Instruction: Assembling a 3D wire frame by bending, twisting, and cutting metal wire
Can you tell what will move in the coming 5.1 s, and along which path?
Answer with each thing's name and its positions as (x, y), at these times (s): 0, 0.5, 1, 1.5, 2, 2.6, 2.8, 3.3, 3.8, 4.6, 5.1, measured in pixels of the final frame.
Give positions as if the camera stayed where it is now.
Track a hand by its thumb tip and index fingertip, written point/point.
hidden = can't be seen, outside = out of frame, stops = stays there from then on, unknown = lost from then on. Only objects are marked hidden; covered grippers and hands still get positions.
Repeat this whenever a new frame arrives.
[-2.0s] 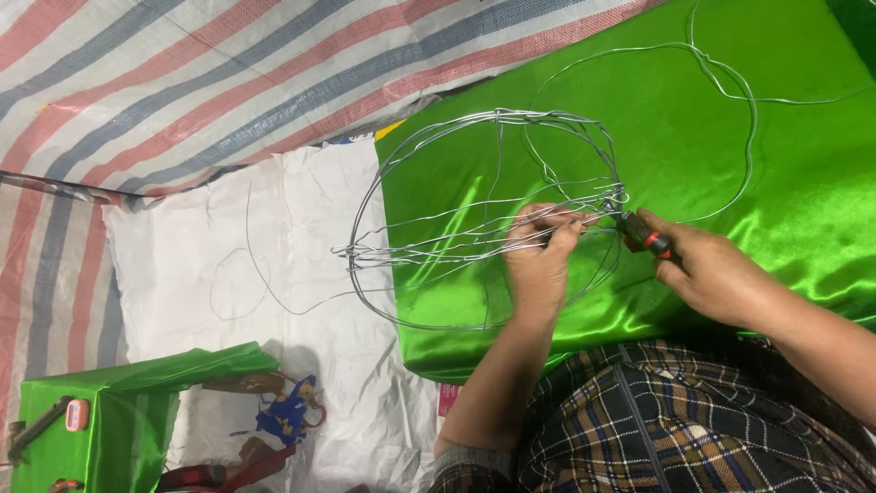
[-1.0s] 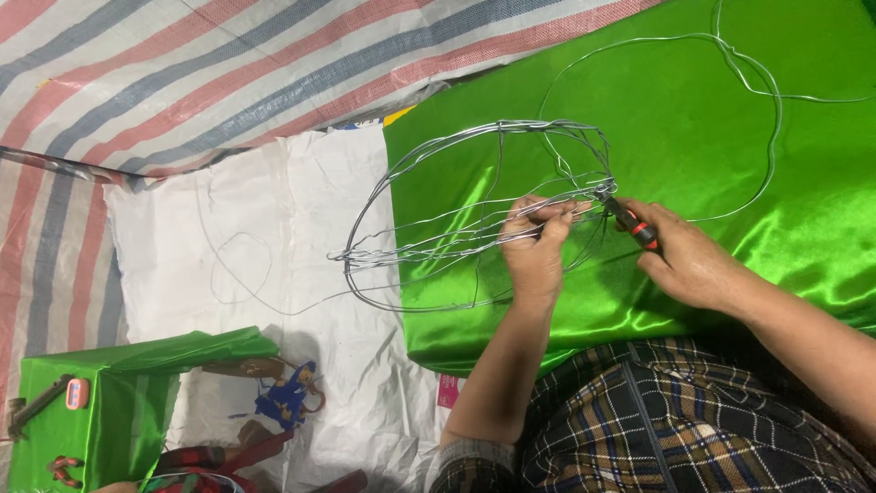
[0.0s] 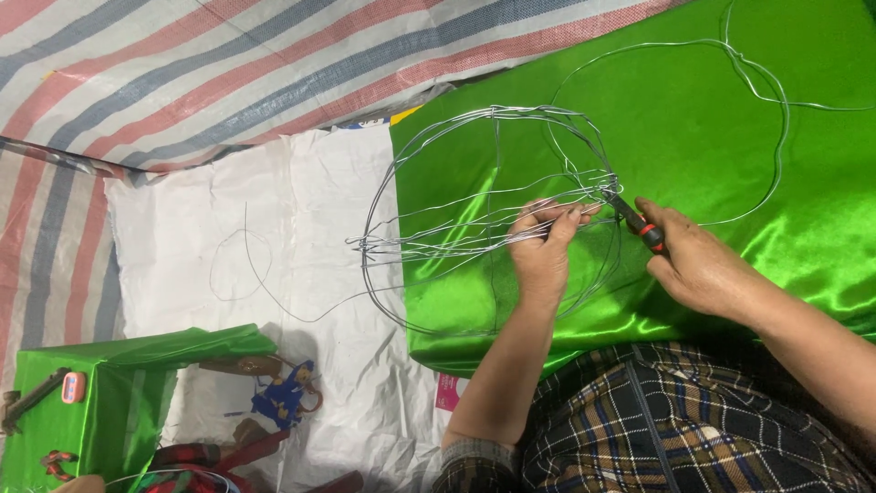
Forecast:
round wire frame: (490, 222) (498, 230) (492, 241) (497, 239) (500, 241) (501, 237) (504, 231) (508, 230) (510, 231) (514, 224) (517, 223)
red and black pliers: (642, 226) (646, 224) (647, 224) (646, 224) (648, 224) (647, 225) (646, 229) (654, 230) (655, 229) (665, 231) (667, 233)
left hand: (577, 213)/(567, 207) (579, 220)/(574, 221) (580, 220)/(573, 224) (582, 220)/(574, 223) (585, 219)/(577, 225) (584, 218)/(578, 231) (577, 214)/(564, 218) (574, 210)/(559, 209) (584, 213)/(568, 218) (599, 219)/(584, 224) (601, 222)/(589, 221)
right hand: (654, 261)/(642, 202) (656, 258)/(640, 210) (660, 262)/(635, 213) (665, 262)/(643, 204) (664, 261)/(647, 211) (665, 260)/(651, 220) (660, 264)/(649, 225) (665, 263)/(647, 216) (671, 262)/(643, 213) (688, 262)/(660, 216) (686, 268)/(668, 224)

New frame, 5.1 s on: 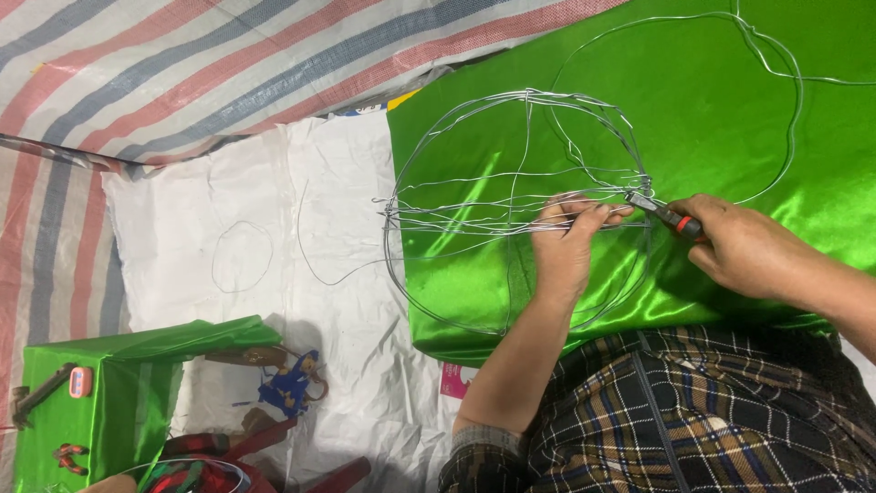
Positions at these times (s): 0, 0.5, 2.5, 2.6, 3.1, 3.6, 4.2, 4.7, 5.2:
round wire frame: (519, 211) (521, 211) (621, 198) (629, 204) (622, 212) (617, 205) (616, 197) (618, 203) (629, 201)
red and black pliers: (676, 219) (672, 218) hidden (826, 191) stops
left hand: (606, 208)/(594, 207) (604, 208)/(591, 203) (468, 248)/(470, 238) (478, 259)/(480, 241) (492, 253)/(486, 231) (497, 270)/(500, 244) (511, 220)/(494, 212) (517, 215)/(503, 209) (516, 215)/(510, 203)
right hand: (694, 253)/(676, 208) (698, 250)/(671, 202) (759, 171)/(756, 182) (770, 173)/(762, 175) (748, 202)/(751, 209) (739, 212)/(755, 227) (755, 203)/(738, 215) (717, 177)/(719, 169) (736, 193)/(727, 179)

